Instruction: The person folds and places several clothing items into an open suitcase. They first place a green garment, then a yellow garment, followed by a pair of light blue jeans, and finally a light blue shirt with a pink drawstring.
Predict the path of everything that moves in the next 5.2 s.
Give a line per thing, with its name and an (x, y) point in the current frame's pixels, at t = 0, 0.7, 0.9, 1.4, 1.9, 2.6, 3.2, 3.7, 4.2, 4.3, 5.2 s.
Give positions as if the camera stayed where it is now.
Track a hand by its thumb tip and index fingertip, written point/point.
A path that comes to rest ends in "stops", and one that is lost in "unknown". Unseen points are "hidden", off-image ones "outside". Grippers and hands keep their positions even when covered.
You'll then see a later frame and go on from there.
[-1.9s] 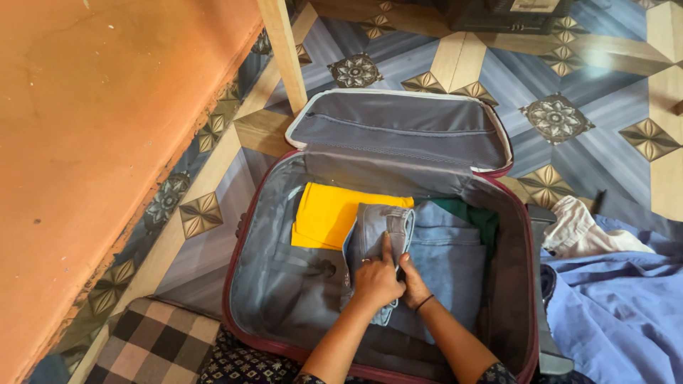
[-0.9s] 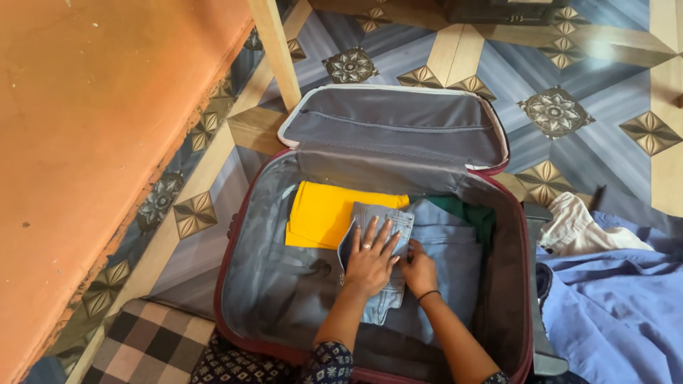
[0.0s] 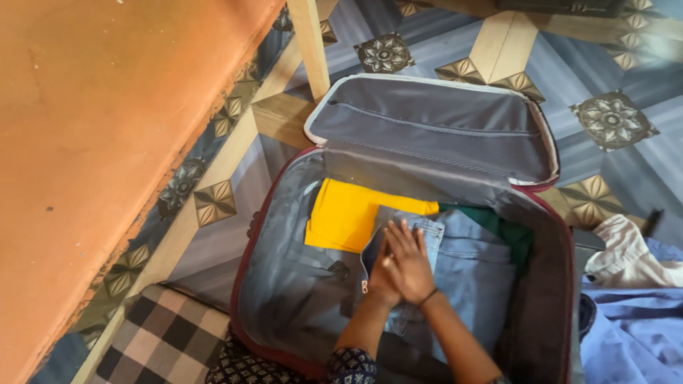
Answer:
light blue jeans: (432, 274) (427, 277) (427, 278) (431, 276) (431, 273) (415, 277) (418, 279) (428, 284) (425, 282) (428, 284) (444, 291)
left hand: (418, 269)/(418, 238) (411, 278)/(415, 255) (416, 309)/(413, 277) (395, 353)/(425, 319) (396, 345)/(405, 328) (405, 314)/(399, 304) (378, 270)/(371, 255) (415, 296)/(395, 261) (436, 315)/(414, 266) (446, 324)/(426, 273) (463, 348)/(474, 332)
right hand: (383, 259)/(386, 231) (386, 247)/(380, 225) (387, 246)/(380, 224) (375, 240)/(379, 221) (374, 236)/(379, 219) (388, 274)/(404, 240) (401, 287)/(419, 261) (438, 270)/(423, 250) (452, 267)/(417, 265) (461, 265)/(429, 261) (444, 284)/(447, 260)

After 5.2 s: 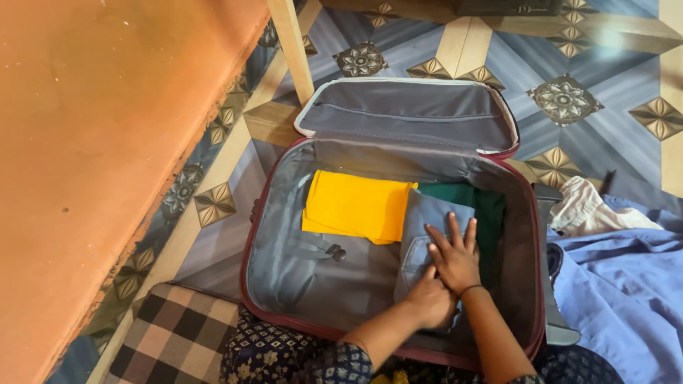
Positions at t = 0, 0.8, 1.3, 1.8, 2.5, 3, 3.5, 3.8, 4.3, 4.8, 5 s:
light blue jeans: (432, 256) (426, 254) (426, 260) (430, 269) (428, 277) (360, 271) (342, 291) (344, 291) (343, 292) (348, 282) (352, 277)
left hand: (454, 307)/(463, 292) (450, 339)/(461, 331) (448, 340)/(450, 333) (427, 264)/(415, 239) (391, 292)/(376, 282) (315, 256)/(309, 235) (309, 260)/(282, 261) (311, 265)/(289, 246) (315, 256)/(299, 241) (314, 324)/(344, 287) (317, 322)/(347, 286)
right hand: (431, 248)/(432, 226) (406, 227)/(419, 201) (408, 218)/(427, 204) (426, 217)/(433, 204) (459, 235)/(456, 242) (406, 269)/(400, 264) (380, 313)/(380, 303) (379, 312)/(380, 308) (385, 308)/(403, 308) (360, 334)/(335, 307) (366, 334)/(341, 308)

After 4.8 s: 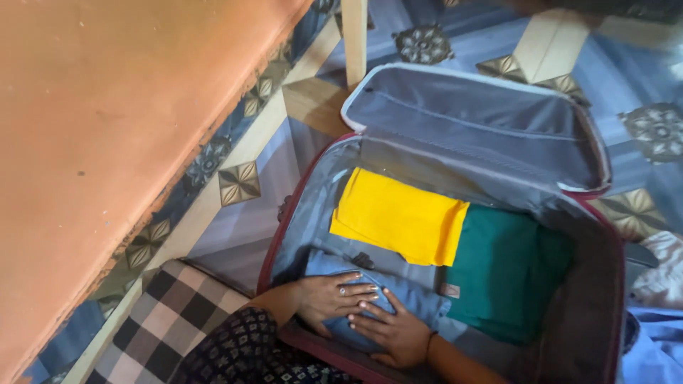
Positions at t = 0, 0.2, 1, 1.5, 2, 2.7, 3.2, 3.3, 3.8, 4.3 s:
light blue jeans: (371, 301) (373, 275) (363, 308) (336, 284) (350, 342) outside stops
light blue garment with pink drawstring: (656, 347) (656, 347) (656, 347) (656, 347) (656, 347) (656, 347) outside outside (623, 329) (455, 303)
left hand: (328, 339)/(365, 304) (331, 336)/(369, 303) (355, 317)/(371, 271) (356, 320)/(376, 277) (363, 313)/(384, 271) (394, 305)/(389, 270) (393, 306)/(389, 273) (392, 304)/(386, 275) (424, 280)/(423, 251) (354, 245)/(368, 233)
right hand: (376, 359)/(354, 326) (382, 359)/(359, 327) (379, 337)/(370, 300) (384, 335)/(372, 304) (388, 327)/(378, 298) (629, 298)/(630, 286) (626, 331)/(659, 324) (674, 329)/outside outside/(667, 256) (499, 285)/(482, 267)

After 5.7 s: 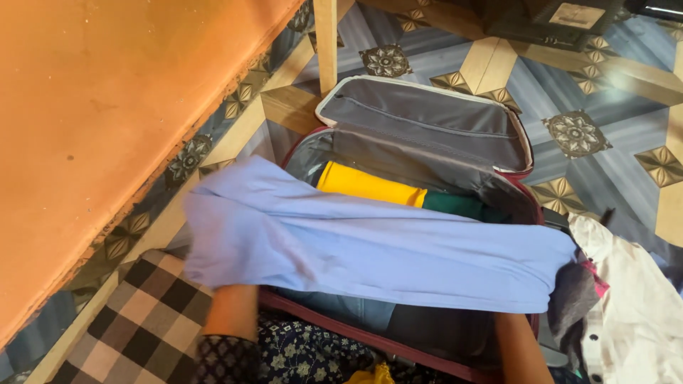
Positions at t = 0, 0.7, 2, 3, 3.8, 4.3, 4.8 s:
light blue garment with pink drawstring: (379, 247) (358, 234) (448, 260) (366, 242) (359, 247) (363, 250) (364, 247)
left hand: (217, 191)/(233, 174) (147, 192)/(169, 172) (203, 180)/(226, 165) (311, 187)/(319, 182) (281, 184)/(292, 180) (306, 211)/(273, 191) (282, 202)/(278, 173)
right hand: (499, 249)/(495, 236) (612, 241)/(597, 209) (596, 244)/(615, 217) (407, 279)/(404, 252) (449, 256)/(469, 229) (453, 256)/(470, 226) (471, 234)/(477, 225)

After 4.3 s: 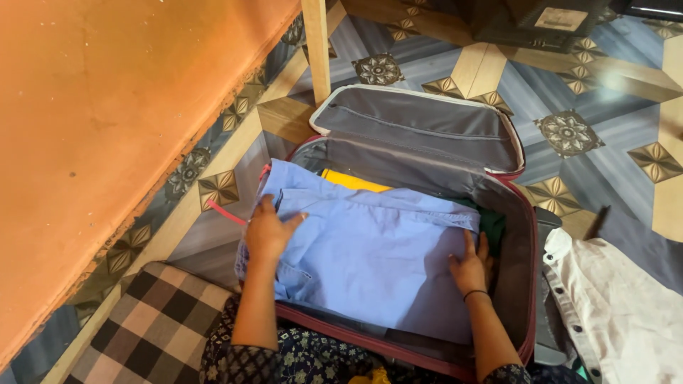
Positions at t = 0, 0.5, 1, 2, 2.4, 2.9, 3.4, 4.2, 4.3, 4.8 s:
light blue garment with pink drawstring: (361, 254) (362, 251) (360, 241) (359, 246) (362, 250) (375, 254) (376, 257) stops
left hand: (303, 216)/(271, 198) (279, 208)/(274, 181) (414, 328)/(440, 303) (408, 275)/(399, 245) (396, 262)/(381, 235) (371, 242)/(352, 218) (351, 239)/(339, 217) (318, 236)/(306, 225) (317, 236)/(305, 225) (319, 238)/(306, 207)
right hand: (451, 257)/(468, 227) (468, 235)/(474, 225) (466, 215)/(466, 213) (451, 254)/(472, 219) (452, 287)/(445, 263) (488, 271)/(479, 264) (444, 267)/(445, 240) (432, 272)/(445, 237) stops

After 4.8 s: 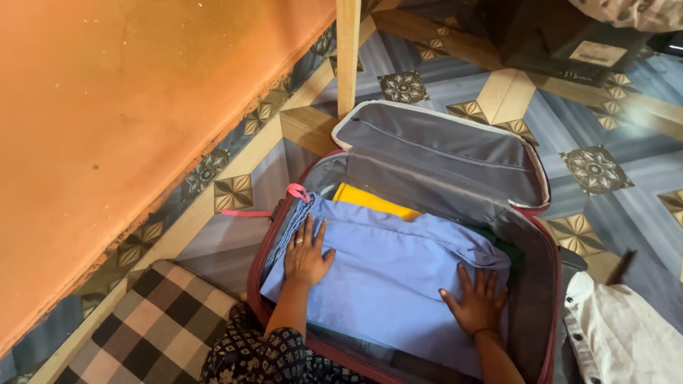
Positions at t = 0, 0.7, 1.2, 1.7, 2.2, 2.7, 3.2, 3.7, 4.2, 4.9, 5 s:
left hand: (333, 251)/(322, 218) (334, 250)/(323, 222) (331, 248)/(323, 225) (330, 248)/(321, 227) (311, 241)/(293, 218) (304, 204)/(303, 190) (256, 183)/(264, 163) (357, 258)/(364, 229) (315, 242)/(292, 229) (294, 241)/(291, 236) (304, 243)/(300, 232)
right hand: (442, 294)/(462, 266) (440, 291)/(467, 259) (438, 286)/(472, 252) (437, 284)/(471, 252) (438, 296)/(463, 271) stops

